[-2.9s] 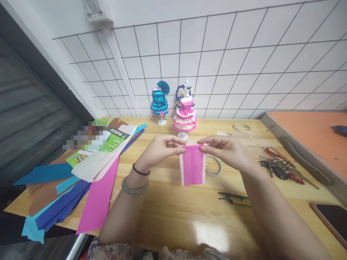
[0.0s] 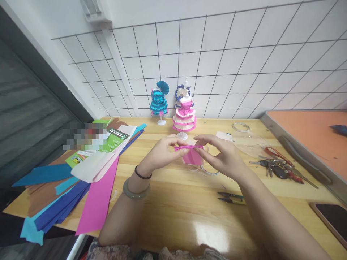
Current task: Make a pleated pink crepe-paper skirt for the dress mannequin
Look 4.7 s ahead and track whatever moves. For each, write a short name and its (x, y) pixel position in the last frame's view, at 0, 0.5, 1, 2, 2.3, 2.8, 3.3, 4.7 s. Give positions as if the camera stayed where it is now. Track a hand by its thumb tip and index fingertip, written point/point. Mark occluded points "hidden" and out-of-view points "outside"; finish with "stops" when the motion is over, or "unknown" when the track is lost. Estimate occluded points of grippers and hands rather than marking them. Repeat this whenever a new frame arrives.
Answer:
pink crepe-paper strip with pale edges: (192, 155) (191, 156) (192, 153) (197, 152) (198, 150) (201, 162) (207, 166) (195, 157)
left hand: (189, 151)/(193, 148) (191, 151)/(195, 149) (188, 147)/(186, 146) (192, 149)/(193, 145) (191, 147)/(189, 144) (193, 143)/(191, 140) (193, 142)/(190, 139) (193, 148)/(191, 139)
right hand: (200, 150)/(195, 139) (198, 151)/(192, 138) (201, 148)/(197, 136) (203, 147)/(199, 137) (203, 145)/(199, 136) (208, 142)/(203, 135) (215, 143)/(209, 136) (204, 148)/(200, 139)

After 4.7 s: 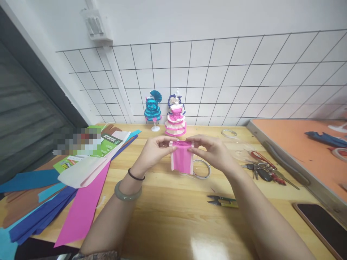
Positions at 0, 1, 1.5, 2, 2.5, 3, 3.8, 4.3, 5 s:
pink crepe-paper strip with pale edges: (182, 157) (186, 160) (185, 161) (182, 161) (182, 163) (183, 163) (181, 158) (182, 162) (187, 163)
left hand: (179, 148)/(179, 141) (179, 150)/(179, 148) (179, 157)/(180, 143) (183, 153)/(184, 152) (185, 155)/(185, 154) (184, 156)/(187, 155) (178, 152)/(178, 148) (176, 149)/(177, 145) (175, 149)/(179, 144)
right hand: (190, 149)/(186, 141) (194, 147)/(188, 139) (191, 149)/(185, 142) (189, 153)/(183, 142) (188, 154)/(188, 157) (185, 158)/(183, 154) (191, 152)/(188, 152) (190, 149)/(188, 147) (193, 149)/(192, 145)

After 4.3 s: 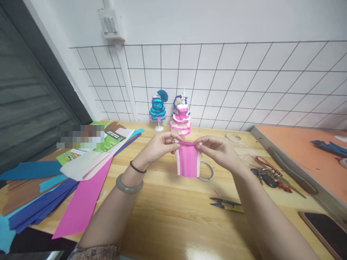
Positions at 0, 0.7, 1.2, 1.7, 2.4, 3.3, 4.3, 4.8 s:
left hand: (183, 145)/(184, 142) (182, 145)/(185, 141) (179, 138)/(185, 144) (184, 145)/(184, 140) (186, 150)/(187, 148) (184, 151)/(183, 154) (180, 137)/(181, 141) (183, 147)/(182, 140)
right hand: (197, 147)/(194, 145) (200, 147)/(198, 143) (201, 148)/(198, 144) (196, 146)/(194, 143) (192, 150)/(188, 142) (193, 150)/(188, 142) (197, 145)/(189, 146) (191, 148)/(189, 146)

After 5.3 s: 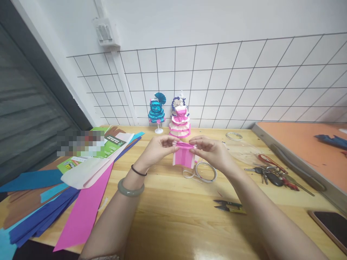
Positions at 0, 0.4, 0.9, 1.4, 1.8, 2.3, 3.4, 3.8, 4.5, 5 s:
pink crepe-paper strip with pale edges: (184, 155) (185, 154) (185, 153) (183, 154) (187, 160) (187, 160) (190, 160) (189, 156) stops
left hand: (181, 149)/(181, 143) (182, 148)/(181, 145) (181, 147)/(179, 147) (191, 159)/(190, 151) (189, 156)/(191, 158) (189, 158)/(194, 154) (184, 156)/(185, 134) (183, 152)/(183, 152) (180, 148)/(179, 145) (179, 147)/(180, 144)
right hand: (191, 150)/(188, 145) (192, 147)/(189, 147) (194, 148)/(192, 150) (192, 154)/(189, 156) (191, 156)/(187, 152) (194, 156)/(194, 157) (194, 155)/(191, 155) (196, 152)/(194, 153) (197, 150)/(194, 147) (198, 148)/(194, 146)

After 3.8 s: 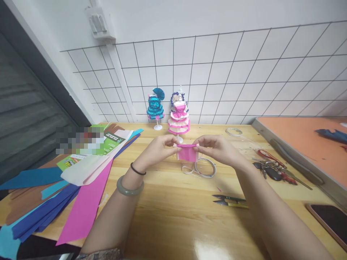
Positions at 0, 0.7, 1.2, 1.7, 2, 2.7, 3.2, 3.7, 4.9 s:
pink crepe-paper strip with pale edges: (188, 152) (187, 153) (187, 153) (188, 153) (187, 151) (184, 150) (182, 148) (187, 150) (186, 154)
left hand: (182, 148)/(181, 148) (179, 145)/(178, 142) (178, 143)/(179, 140) (177, 141)/(180, 143) (181, 144)/(180, 140) (186, 156)/(188, 139) (185, 149)/(186, 149) (184, 147)/(187, 145) (183, 150)/(181, 142)
right hand: (195, 148)/(193, 149) (196, 146)/(192, 143) (197, 144)/(193, 142) (198, 143)/(193, 143) (194, 143)/(192, 143) (191, 148)/(185, 137) (190, 150)/(184, 137) (193, 146)/(187, 136) (192, 151)/(189, 146)

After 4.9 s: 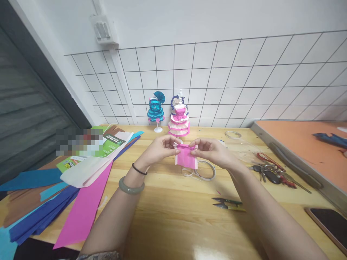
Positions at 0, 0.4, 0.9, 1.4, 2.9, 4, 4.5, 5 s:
left hand: (183, 152)/(181, 145) (181, 151)/(181, 144) (181, 149)/(181, 145) (178, 148)/(180, 149) (180, 148)/(179, 150) (186, 156)/(186, 158) (186, 156)/(189, 152) (183, 155)/(184, 137)
right hand: (192, 153)/(189, 148) (191, 154)/(189, 150) (192, 152)/(191, 152) (193, 151)/(193, 154) (193, 150)/(192, 153) (190, 159)/(184, 147) (190, 154)/(189, 156) (192, 150)/(191, 152)

